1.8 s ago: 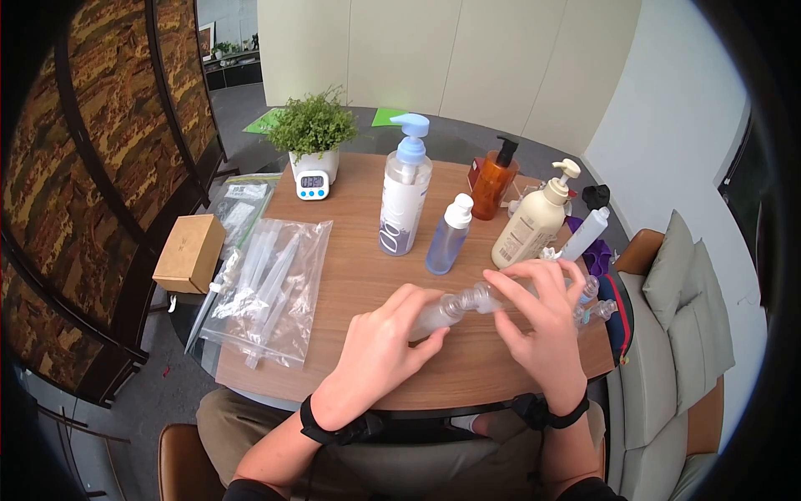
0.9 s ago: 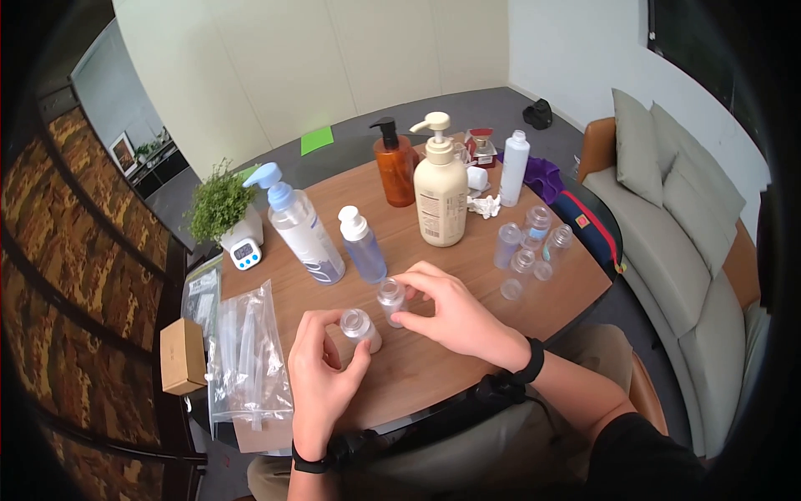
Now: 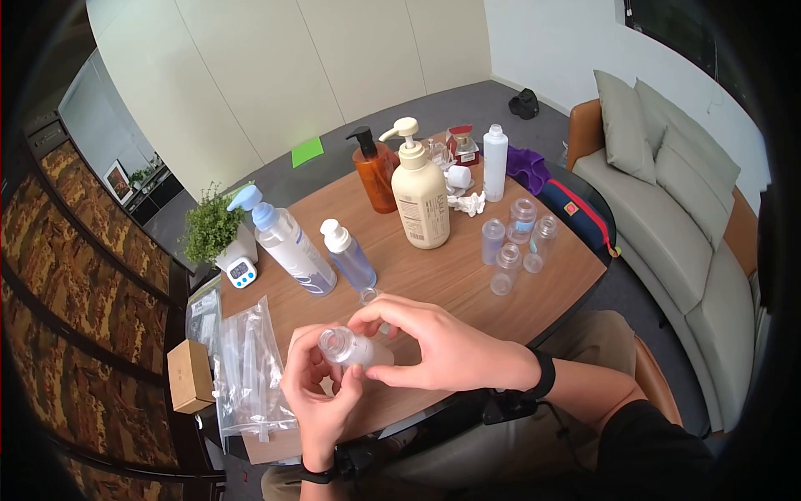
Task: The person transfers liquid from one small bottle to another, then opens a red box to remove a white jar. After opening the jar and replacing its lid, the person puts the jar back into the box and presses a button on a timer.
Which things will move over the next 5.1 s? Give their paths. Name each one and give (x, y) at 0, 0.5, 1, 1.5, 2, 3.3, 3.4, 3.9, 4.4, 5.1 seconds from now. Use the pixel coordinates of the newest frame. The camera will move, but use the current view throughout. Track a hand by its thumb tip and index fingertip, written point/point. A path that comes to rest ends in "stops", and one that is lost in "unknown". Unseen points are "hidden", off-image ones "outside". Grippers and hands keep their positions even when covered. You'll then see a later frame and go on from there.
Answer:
small clear plastic bottle: (354, 352) (373, 315) (404, 268) (408, 269) (399, 286) (396, 294) stops
small clear plastic bottle: (374, 304) (374, 304) (374, 304) (374, 304) (357, 333) (332, 353) stops
left hand: (362, 361)/(334, 332) (364, 352)/(328, 317) (396, 362)/(395, 322) (391, 362)/(384, 325) (376, 344)/(340, 328) (377, 344)/(351, 319) stops
right hand: (370, 374)/(354, 328) (379, 345)/(368, 295) (402, 292)/(403, 252) (405, 290)/(409, 255) (399, 307)/(398, 272) (410, 309)/(383, 283) (411, 307)/(383, 283) stops

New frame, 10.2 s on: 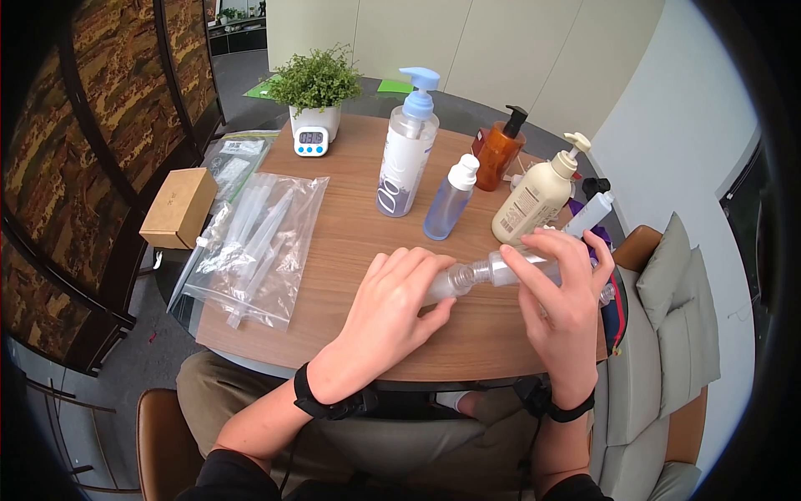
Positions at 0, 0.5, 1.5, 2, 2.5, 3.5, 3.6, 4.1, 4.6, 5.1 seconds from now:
small clear plastic bottle: (511, 267) (511, 267) (511, 268) (511, 268) (511, 268) (511, 267) (510, 267) (505, 262) (484, 261) (461, 266)

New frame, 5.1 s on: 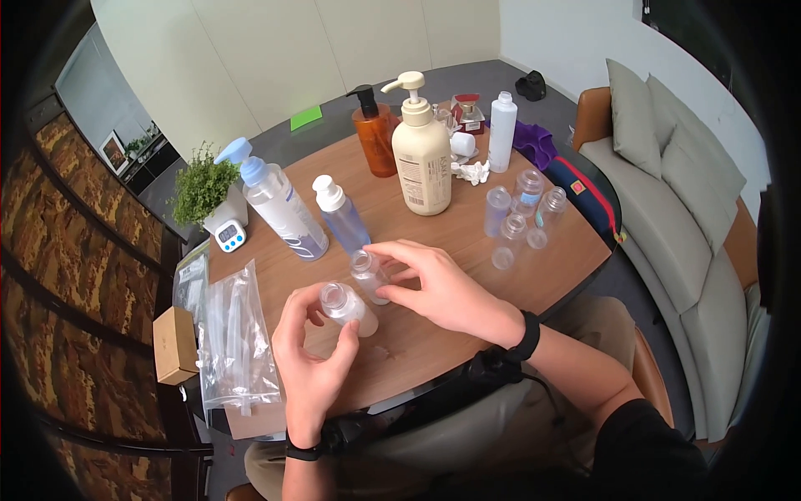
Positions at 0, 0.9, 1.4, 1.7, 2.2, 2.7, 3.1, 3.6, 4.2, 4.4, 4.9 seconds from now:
small clear plastic bottle: (372, 277) (376, 280) (376, 280) (376, 280) (376, 280) (376, 280) (368, 285) (357, 292) (345, 293) stops
small clear plastic bottle: (348, 309) (364, 315) (381, 278) (418, 217) (414, 220) (405, 237) (400, 243) (394, 242) stops
left hand: (351, 325)/(333, 293) (376, 334)/(345, 294) (368, 325)/(334, 286) (380, 326)/(380, 290) (383, 327)/(381, 280) (382, 327)/(385, 283) (382, 328)/(382, 283) stops
right hand: (380, 291)/(365, 249) (384, 334)/(369, 291) (387, 306)/(385, 254) (409, 246)/(423, 202) (414, 242)/(422, 204) (416, 256)/(403, 226) (418, 254)/(399, 229) (417, 252)/(390, 228) stops

